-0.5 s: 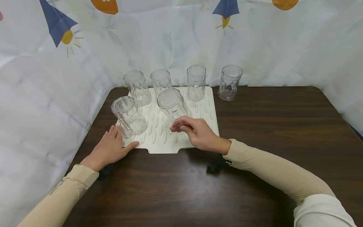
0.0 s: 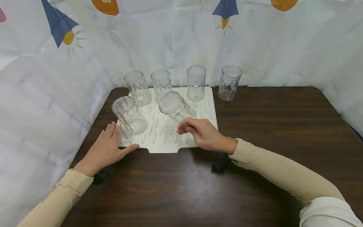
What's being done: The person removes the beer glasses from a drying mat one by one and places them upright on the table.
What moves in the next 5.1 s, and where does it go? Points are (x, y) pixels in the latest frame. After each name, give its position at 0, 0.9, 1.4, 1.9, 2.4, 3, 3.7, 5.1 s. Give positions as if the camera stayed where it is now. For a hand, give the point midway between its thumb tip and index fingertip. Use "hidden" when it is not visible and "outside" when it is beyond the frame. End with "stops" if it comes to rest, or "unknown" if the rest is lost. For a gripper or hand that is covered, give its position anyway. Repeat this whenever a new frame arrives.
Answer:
clear beer mug with handle: (177, 108) (191, 106) (194, 105) (197, 103) (198, 106) (197, 111) (200, 112) (201, 111)
left hand: (119, 136) (105, 112) (117, 108) (140, 109) (163, 116) (175, 119) (182, 121) (182, 120)
right hand: (176, 130) (198, 126) (201, 125) (205, 125) (204, 128) (200, 135) (201, 136) (202, 130)

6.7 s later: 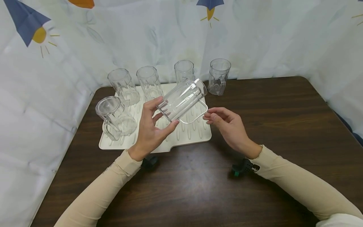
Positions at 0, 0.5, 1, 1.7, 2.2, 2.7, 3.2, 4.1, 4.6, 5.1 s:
clear beer mug with handle: (183, 100) (185, 100) (186, 101) (189, 102) (191, 102) (192, 101) (196, 98) (209, 94) (217, 92) (227, 86)
left hand: (163, 110) (165, 110) (167, 110) (171, 112) (173, 112) (173, 111) (168, 109) (144, 102) (119, 99) (94, 105)
right hand: (204, 114) (202, 112) (203, 108) (206, 107) (208, 109) (208, 108) (213, 105) (225, 101) (234, 99) (245, 95)

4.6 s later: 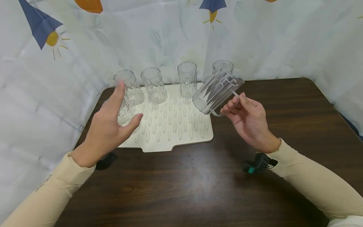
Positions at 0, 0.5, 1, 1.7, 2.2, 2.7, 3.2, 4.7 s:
clear beer mug with handle: (217, 92) (227, 87) (240, 84) (257, 84) (264, 83) (262, 82) (257, 78) (239, 77)
left hand: (123, 99) (101, 104) (93, 116) (99, 127) (107, 134) (111, 138) (114, 138) unknown
right hand: (234, 99) (244, 96) (256, 94) (271, 94) (274, 92) (268, 89) (260, 85) (240, 83)

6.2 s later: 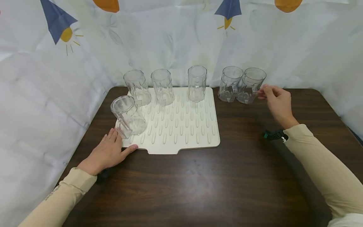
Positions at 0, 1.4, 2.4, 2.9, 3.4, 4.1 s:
right hand: (258, 87) (241, 86) (202, 105) (183, 112) (169, 117) (152, 122)

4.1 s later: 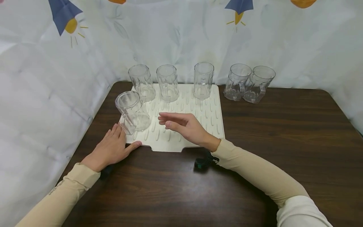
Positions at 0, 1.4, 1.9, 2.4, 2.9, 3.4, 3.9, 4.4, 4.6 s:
clear beer mug with handle: (133, 112) (133, 112) (133, 112) (133, 111) (133, 110) (134, 109) (138, 107) (143, 107) (145, 107)
right hand: (157, 120) (126, 126) (119, 126) (114, 128) (110, 127) (112, 125) (118, 125) (126, 126) (129, 126)

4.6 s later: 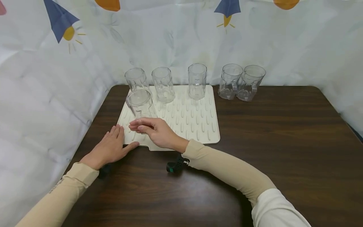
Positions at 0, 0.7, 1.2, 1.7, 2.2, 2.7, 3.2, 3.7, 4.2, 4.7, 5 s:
clear beer mug with handle: (142, 108) (152, 106) (164, 107) (176, 103) (189, 104) (201, 103) (210, 100) (216, 98) (217, 99) (217, 103) (217, 106)
right hand: (127, 127) (140, 126) (154, 128) (167, 126) (182, 125) (196, 126) (207, 124) (218, 120) (219, 121) (215, 126) (213, 128)

